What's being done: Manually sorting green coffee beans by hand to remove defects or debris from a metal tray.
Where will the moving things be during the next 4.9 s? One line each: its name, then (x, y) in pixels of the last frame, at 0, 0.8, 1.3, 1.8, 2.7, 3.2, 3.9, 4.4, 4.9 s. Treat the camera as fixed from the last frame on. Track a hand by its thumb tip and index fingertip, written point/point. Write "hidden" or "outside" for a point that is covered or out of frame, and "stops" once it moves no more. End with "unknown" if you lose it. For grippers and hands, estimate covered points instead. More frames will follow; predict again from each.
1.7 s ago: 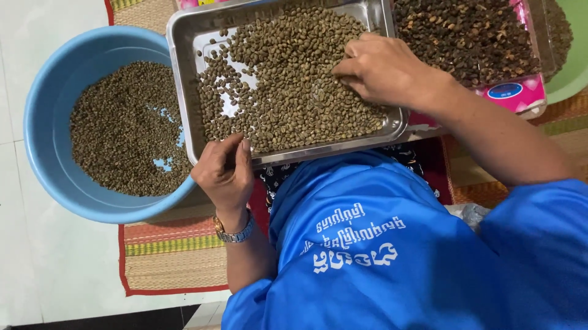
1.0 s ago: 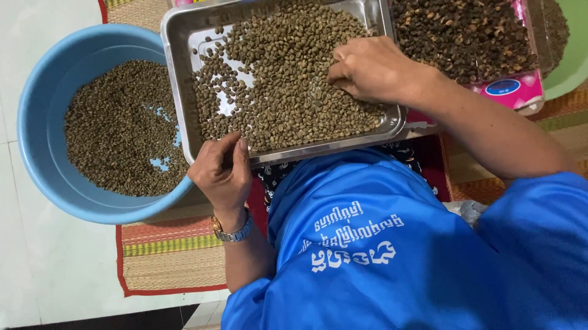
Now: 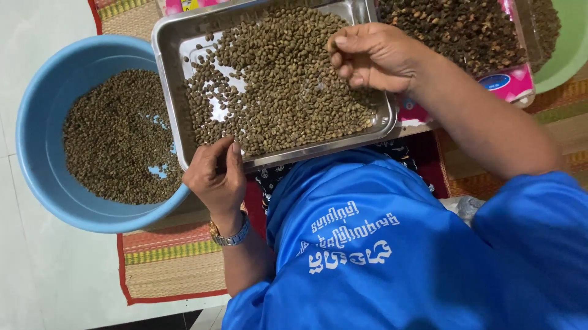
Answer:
right hand: (338, 42)/(334, 49) (430, 20)/(436, 19) (312, 102)/(316, 103) (315, 94)/(320, 101) (388, 19)/(388, 28) (399, 22)/(398, 21) (324, 74)/(331, 77) (378, 19)/(408, 42) (382, 44)/(362, 33)

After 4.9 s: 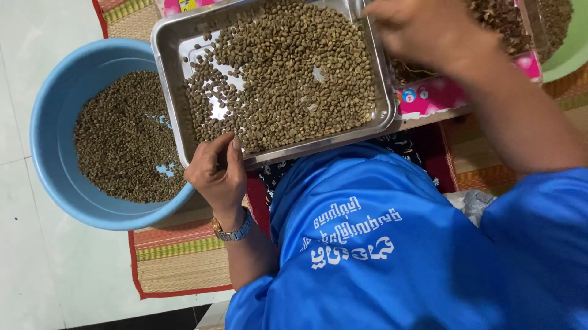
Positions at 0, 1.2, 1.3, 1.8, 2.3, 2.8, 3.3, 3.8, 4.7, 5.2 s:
left hand: (236, 137)/(231, 132) (238, 137)/(236, 135) (238, 137)/(236, 133) (238, 138)/(236, 135) (240, 135)/(238, 133) (262, 72)/(270, 58) (269, 61)/(277, 24) (270, 125)/(263, 97) (263, 135)/(259, 112) (288, 119)/(289, 94)
right hand: (383, 34)/(362, 23) (421, 9)/outside (420, 13)/(432, 6) (322, 53)/(301, 45) (344, 103)/(320, 111) (304, 48)/(286, 46) (326, 25)/(287, 18) (345, 51)/(316, 53) (313, 33)/(317, 42) (371, 18)/(363, 28)

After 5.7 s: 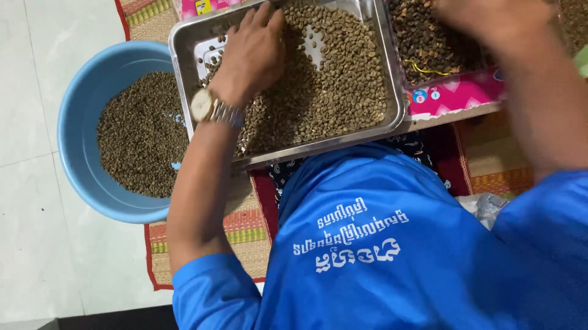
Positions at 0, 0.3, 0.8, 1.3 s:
left hand: (271, 46)/(280, 21) (293, 61)/(300, 29) (194, 89)/(183, 78) (203, 129)/(197, 121)
right hand: (384, 17)/(373, 19) (333, 25)/(322, 21) (335, 20)/(323, 14) (347, 17)/(352, 21)

